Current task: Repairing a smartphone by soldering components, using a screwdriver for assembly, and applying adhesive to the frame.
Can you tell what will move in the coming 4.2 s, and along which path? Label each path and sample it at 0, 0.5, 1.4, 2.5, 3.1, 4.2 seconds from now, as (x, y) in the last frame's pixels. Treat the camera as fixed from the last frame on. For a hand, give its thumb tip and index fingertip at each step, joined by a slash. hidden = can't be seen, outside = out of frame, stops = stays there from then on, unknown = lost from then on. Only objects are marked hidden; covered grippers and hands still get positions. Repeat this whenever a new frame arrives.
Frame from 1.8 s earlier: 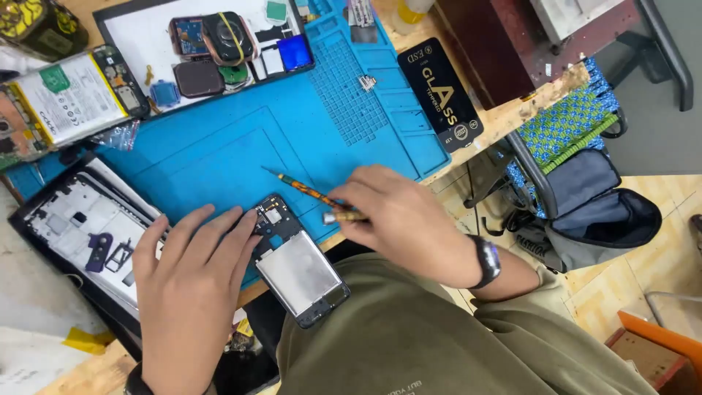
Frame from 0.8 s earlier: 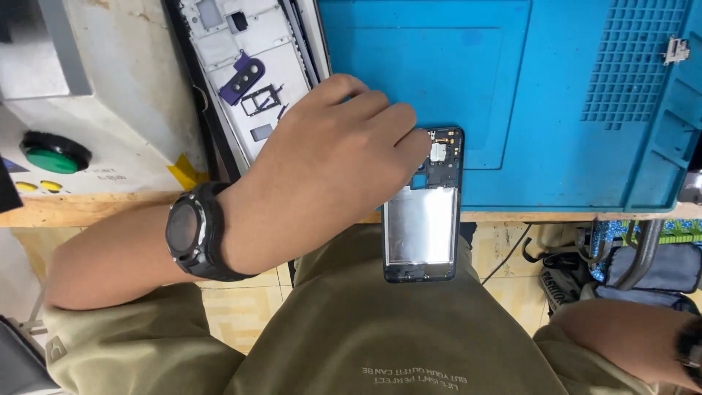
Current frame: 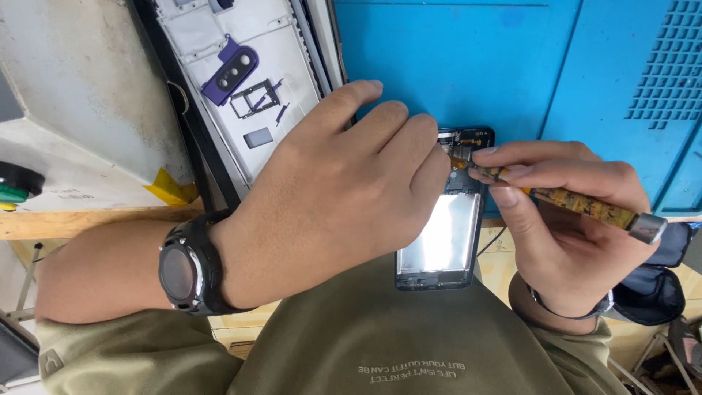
opened black smartphone frame: (443, 210) (441, 208) (462, 201) (467, 209) (462, 209) (460, 213)
yellow patterned screwdriver with silver cap: (565, 199) (571, 204) (580, 167) (583, 162) (582, 161) (580, 167)
left hand: (429, 131)/(396, 176) (433, 135)/(394, 180) (451, 156)/(430, 149) (459, 173)/(448, 142) (459, 164)/(443, 151) (450, 136)/(421, 163)
right hand: (495, 188)/(522, 177) (501, 189)/(538, 174) (521, 157)/(601, 133) (520, 156)/(596, 132) (515, 159)/(601, 126) (518, 161)/(599, 136)

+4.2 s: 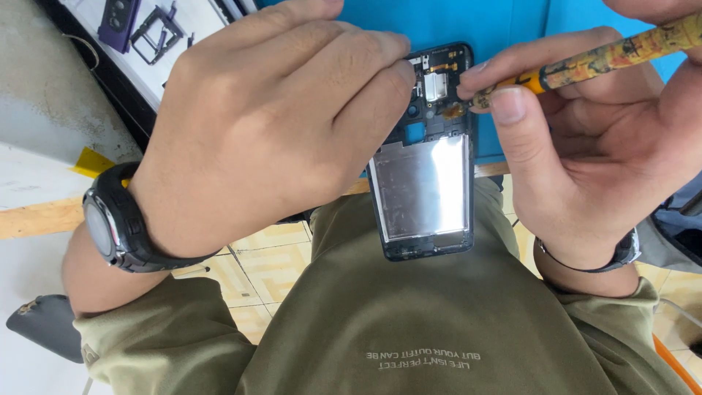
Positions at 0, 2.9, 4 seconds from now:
opened black smartphone frame: (422, 156) (378, 175) (387, 163)
yellow patterned screwdriver with silver cap: (592, 64) (693, 219) (533, 151)
small squeeze bottle with yellow tape: hidden (585, 218) (455, 214)
left hand: (389, 48)/(366, 96) (325, 53)/(323, 111) (332, 61)/(337, 100)
right hand: (506, 75)/(615, 3) (558, 251)/(633, 216) (459, 194)/(523, 184)

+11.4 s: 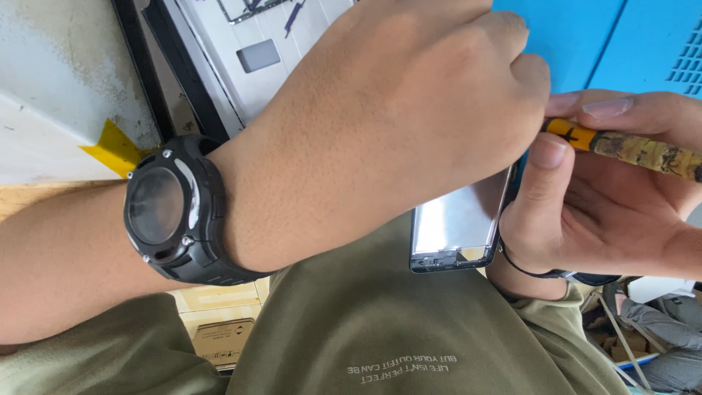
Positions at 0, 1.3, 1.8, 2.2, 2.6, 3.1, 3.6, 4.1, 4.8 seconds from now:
opened black smartphone frame: (463, 192) (515, 174) (571, 173) (585, 165) (585, 165) (583, 165) (584, 165) (578, 163) (577, 162)
yellow patterned screwdriver with silver cap: (625, 148) outside outside outside outside outside outside outside outside
left hand: (458, 72)/(456, 122) (491, 53)/(481, 109) (548, 105)/(582, 68) (560, 95)/(584, 70) (560, 89)/(583, 66) (560, 90)/(582, 67) (560, 90)/(586, 65) (552, 91)/(579, 65) (559, 80)/(576, 60)
right hand: (569, 127)/(673, 172) (683, 203)/outside (665, 190)/outside outside outside outside outside outside outside

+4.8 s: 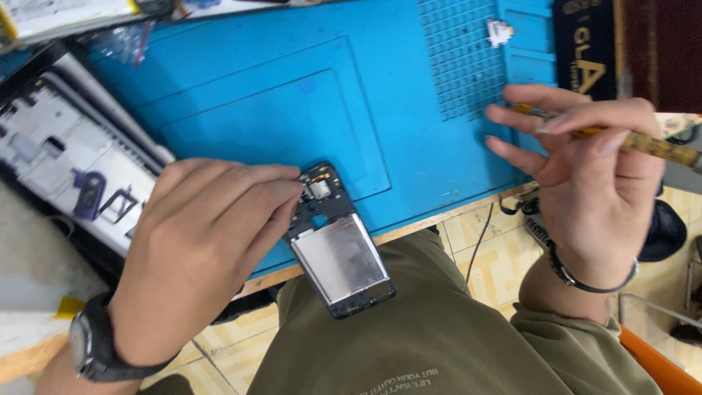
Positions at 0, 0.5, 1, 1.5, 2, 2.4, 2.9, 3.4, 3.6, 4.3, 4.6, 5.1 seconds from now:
opened black smartphone frame: (332, 241) (328, 240) (331, 239) (321, 238) (300, 242) (304, 236) stops
yellow patterned screwdriver with silver cap: (609, 134) (602, 128) (611, 121) (608, 183) (438, 228) (390, 220) (382, 225) (385, 223) (385, 222) (382, 221) (381, 222) (396, 215)
left hand: (294, 201)/(295, 189) (289, 203)/(292, 189) (291, 209)/(295, 188) (289, 202)/(286, 191) (268, 194)/(273, 194) (252, 191)/(270, 181) (249, 191)/(274, 184) (242, 187)/(267, 184) (257, 191)/(266, 193) (261, 183)/(263, 202) (255, 175)/(263, 200) (241, 180)/(264, 193)
right hand: (598, 133)/(562, 124) (589, 123)/(549, 118) (586, 118)/(544, 125) (650, 188)/(593, 193) (373, 235)/(426, 245) (336, 223)/(373, 221) (330, 222)/(377, 232) (334, 224)/(368, 218) (332, 221)/(364, 213) (330, 221)/(364, 214) (330, 219)/(356, 206) (341, 209)/(380, 225)

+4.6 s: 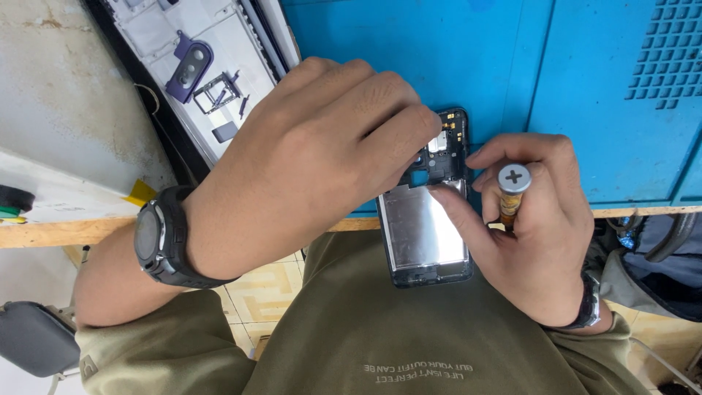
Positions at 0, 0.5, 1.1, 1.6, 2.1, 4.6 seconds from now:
opened black smartphone frame: (424, 200) (423, 197) (422, 205) (459, 249) (481, 240) (465, 330)
yellow patterned screwdriver with silver cap: (509, 205) (539, 204) (540, 132) (619, 161) hidden hidden
left hand: (400, 105)/(405, 139) (381, 106)/(412, 130) (380, 119)/(415, 135) (458, 164)/(507, 148) (494, 118)/(523, 92) (488, 215)/(538, 201)
right hand: (442, 183)/(482, 178) (461, 175)/(514, 210) (459, 125)/(507, 138) (529, 149)/(585, 214) unknown

